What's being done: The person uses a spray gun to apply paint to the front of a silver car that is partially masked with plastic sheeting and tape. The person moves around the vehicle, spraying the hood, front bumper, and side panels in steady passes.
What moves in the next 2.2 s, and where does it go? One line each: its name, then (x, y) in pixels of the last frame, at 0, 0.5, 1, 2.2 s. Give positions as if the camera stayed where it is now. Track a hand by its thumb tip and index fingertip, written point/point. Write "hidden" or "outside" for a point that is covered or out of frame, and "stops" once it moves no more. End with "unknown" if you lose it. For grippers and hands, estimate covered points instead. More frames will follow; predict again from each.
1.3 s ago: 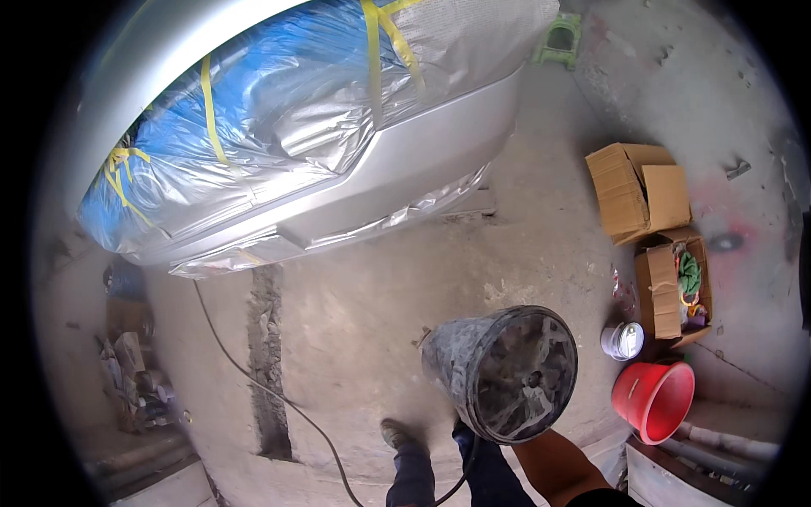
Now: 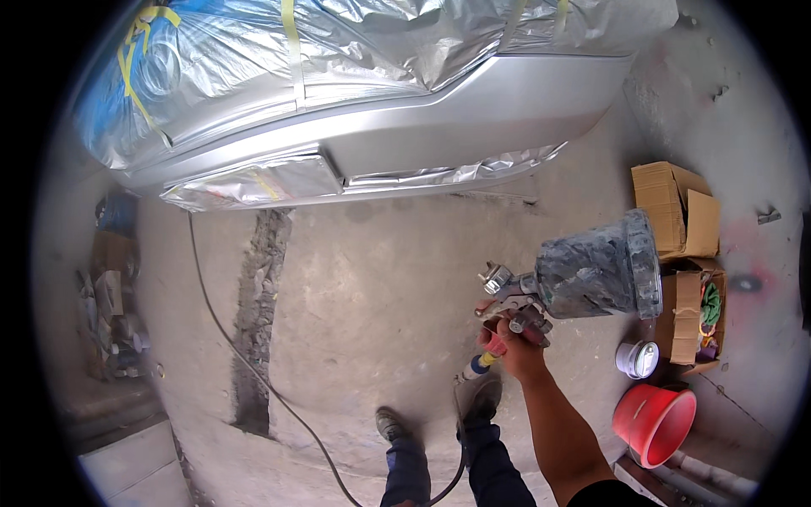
paint spray gun with gray cup: (564, 285) (513, 277) (489, 266) (557, 285)
black air hose: (459, 466) (464, 455) (460, 443) (433, 371)
left hand: outside outside (406, 503)/(398, 503) (375, 379)/(370, 370)
right hand: (497, 319)/(488, 314) (472, 313)/(469, 305) (454, 307)/(453, 299) (505, 285)/(500, 285)

